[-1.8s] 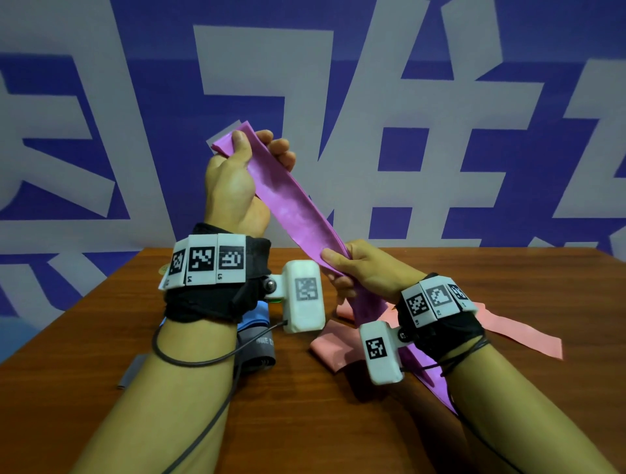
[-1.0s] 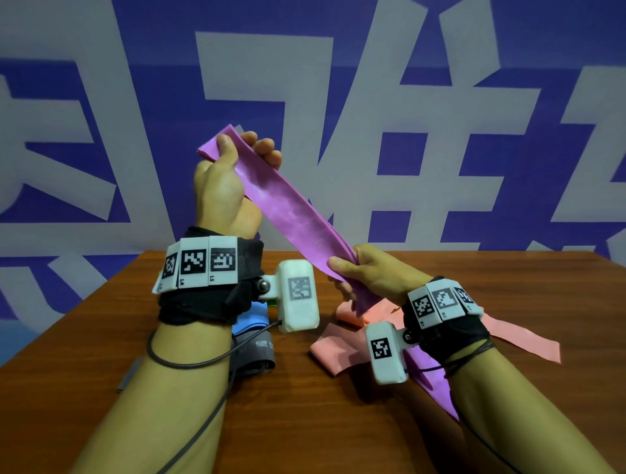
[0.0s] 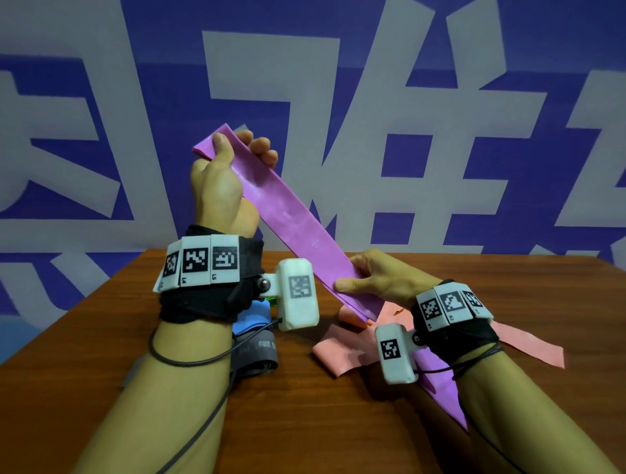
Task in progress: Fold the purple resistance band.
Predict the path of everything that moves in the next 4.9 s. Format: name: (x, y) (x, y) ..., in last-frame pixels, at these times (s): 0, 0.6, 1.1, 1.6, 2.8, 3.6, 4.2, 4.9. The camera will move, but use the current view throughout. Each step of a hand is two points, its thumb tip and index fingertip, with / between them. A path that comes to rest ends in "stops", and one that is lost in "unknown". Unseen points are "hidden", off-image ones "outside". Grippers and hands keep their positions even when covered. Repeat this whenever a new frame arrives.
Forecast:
bunch of purple resistance bands: (291, 221) (291, 221) (335, 237) (387, 279) (330, 254) (316, 268) (324, 273) (346, 262)
single purple resistance band: (438, 381) (438, 381) (438, 381) (531, 457) (401, 268) (396, 240) (390, 236) hidden
left hand: (220, 138)/(250, 141) (228, 142)/(257, 146) (327, 152)/(351, 173) (413, 201)/(426, 228) (338, 166)/(356, 194) (341, 176)/(355, 180) (344, 193)/(347, 185) (355, 197)/(354, 194)
right hand: (333, 286)/(341, 291) (342, 291)/(350, 302) (359, 311)/(365, 306) (409, 340)/(405, 328) (378, 211)/(372, 205) (359, 208)/(357, 216) (362, 201)/(359, 210) (364, 192)/(367, 201)

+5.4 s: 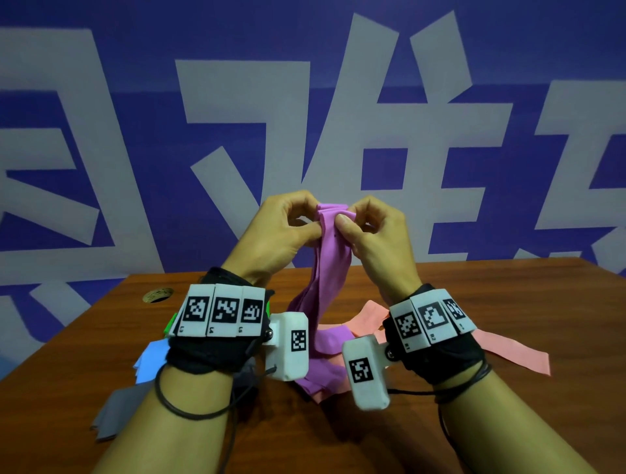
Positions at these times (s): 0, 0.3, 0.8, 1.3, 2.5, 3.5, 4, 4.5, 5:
bunch of purple resistance bands: (321, 285) (323, 285) (316, 284) (335, 269) (304, 292) (314, 291) (319, 295) (315, 287) (316, 288)
left hand: (326, 224)/(329, 223) (348, 219)/(336, 222) (324, 216)/(326, 204) (326, 155)/(332, 138) (298, 133)/(307, 118) (316, 178)/(345, 195) (322, 169)/(354, 195) (312, 180)/(343, 205) (314, 177)/(337, 202)
right hand: (339, 215)/(343, 225) (342, 212)/(351, 226) (335, 214)/(340, 216) (347, 147)/(358, 147) (300, 134)/(294, 142) (310, 188)/(286, 199) (311, 205)/(296, 239) (301, 220)/(280, 246) (303, 222)/(289, 248)

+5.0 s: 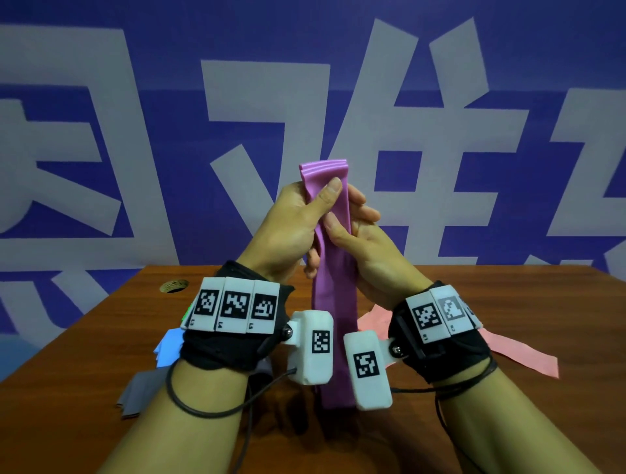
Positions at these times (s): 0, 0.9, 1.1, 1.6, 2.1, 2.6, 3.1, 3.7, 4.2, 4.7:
bunch of purple resistance bands: (335, 281) (317, 247) (313, 241) (308, 242) (294, 240) (290, 239) (281, 236) (264, 232) (265, 232) (298, 263)
left hand: (338, 176)/(358, 200) (296, 162)/(320, 178) (290, 161)/(314, 176) (276, 160)/(300, 173) (251, 163)/(275, 173) (241, 164)/(263, 172) (227, 166)/(246, 171) (201, 168)/(223, 169) (186, 170)/(210, 172) (296, 171)/(309, 190)
right hand: (324, 218)/(311, 243) (309, 246)/(302, 279) (308, 245)/(309, 276) (308, 255)/(308, 284) (308, 272)/(322, 305) (315, 280)/(323, 306) (321, 282)/(326, 304) (325, 294)/(326, 304) (348, 287)/(345, 292) (351, 238)/(335, 244)

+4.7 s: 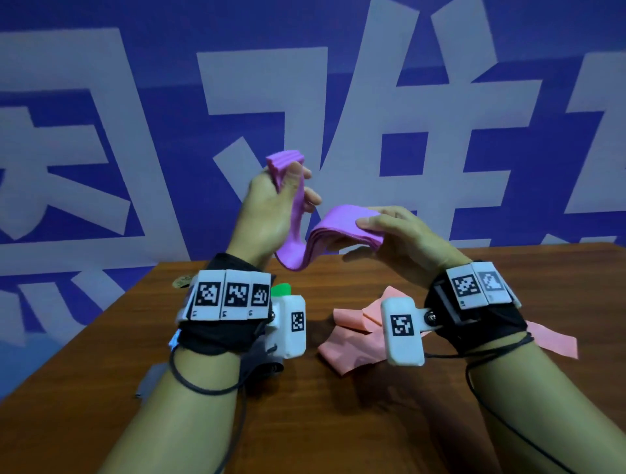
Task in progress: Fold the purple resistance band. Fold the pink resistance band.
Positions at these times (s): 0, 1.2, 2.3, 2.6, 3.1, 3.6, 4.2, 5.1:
bunch of purple resistance bands: (301, 252) (322, 236) (331, 253) (329, 259) (337, 253) (276, 306) (219, 403) (216, 422)
left hand: (294, 159)/(309, 178) (334, 206)/(337, 223) (328, 199)/(331, 192) (327, 202)/(327, 227) (331, 193)/(295, 235) (278, 259)/(241, 298) (206, 393)/(183, 401) (209, 414)/(177, 414)
right hand: (353, 224)/(339, 232) (359, 183)/(338, 194) (324, 239)/(331, 247) (323, 246)/(331, 257) (325, 236)/(335, 250) (264, 299)/(309, 310) (254, 391)/(269, 376) (257, 406)/(279, 378)

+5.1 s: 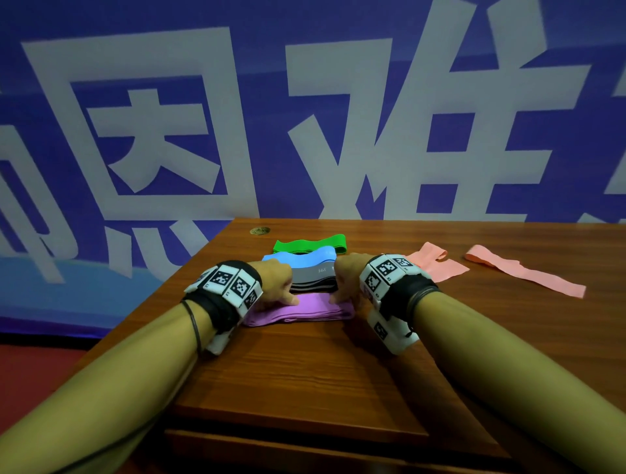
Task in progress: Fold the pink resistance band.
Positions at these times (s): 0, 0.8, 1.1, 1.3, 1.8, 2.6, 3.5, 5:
bunch of purple resistance bands: (301, 309) (251, 310) stops
pink resistance band: (428, 254) (428, 254) (428, 254) (428, 254) (427, 227) (418, 210) (423, 185) (398, 179)
left hand: (298, 301)/(277, 299) (410, 223)/(406, 229) (395, 217)/(394, 223) (398, 217)/(399, 224) (406, 213)/(402, 222) (401, 194)/(399, 199) (406, 145)/(420, 150) (353, 127)/(374, 139)
right hand: (328, 302)/(343, 289) (406, 265)/(400, 261) (398, 255)/(393, 246) (394, 261)/(396, 251) (404, 232)/(407, 226) (398, 200)/(404, 203) (398, 182)/(391, 184) (384, 243)/(396, 236)

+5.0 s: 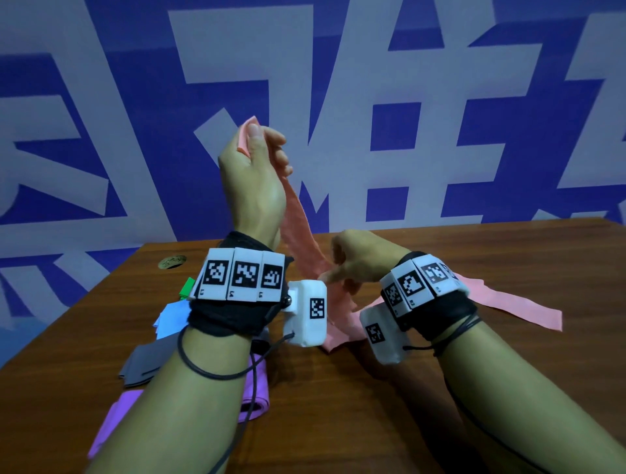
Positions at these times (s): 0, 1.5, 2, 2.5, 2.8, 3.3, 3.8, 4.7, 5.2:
pink resistance band: (296, 225) (297, 257) (292, 246) (296, 252) (290, 251) (322, 252) (329, 262) (326, 263) (324, 263)
pink resistance band: (344, 327) (358, 242) (346, 240) (337, 259) (336, 261) (324, 264) (330, 269) (327, 271) (325, 271)
left hand: (249, 126)/(283, 142) (306, 162)/(320, 178) (300, 157)/(334, 179) (319, 176)/(341, 191) (313, 180)/(316, 184) (326, 187)/(328, 186) (331, 194)/(332, 191) stops
right hand: (318, 281)/(335, 270) (344, 195)/(351, 199) (340, 187)/(332, 196) (348, 188)/(338, 192) (342, 197)/(346, 193) (330, 194)/(338, 193) (329, 194)/(338, 194) (332, 196)/(339, 190) (330, 193)/(340, 195)

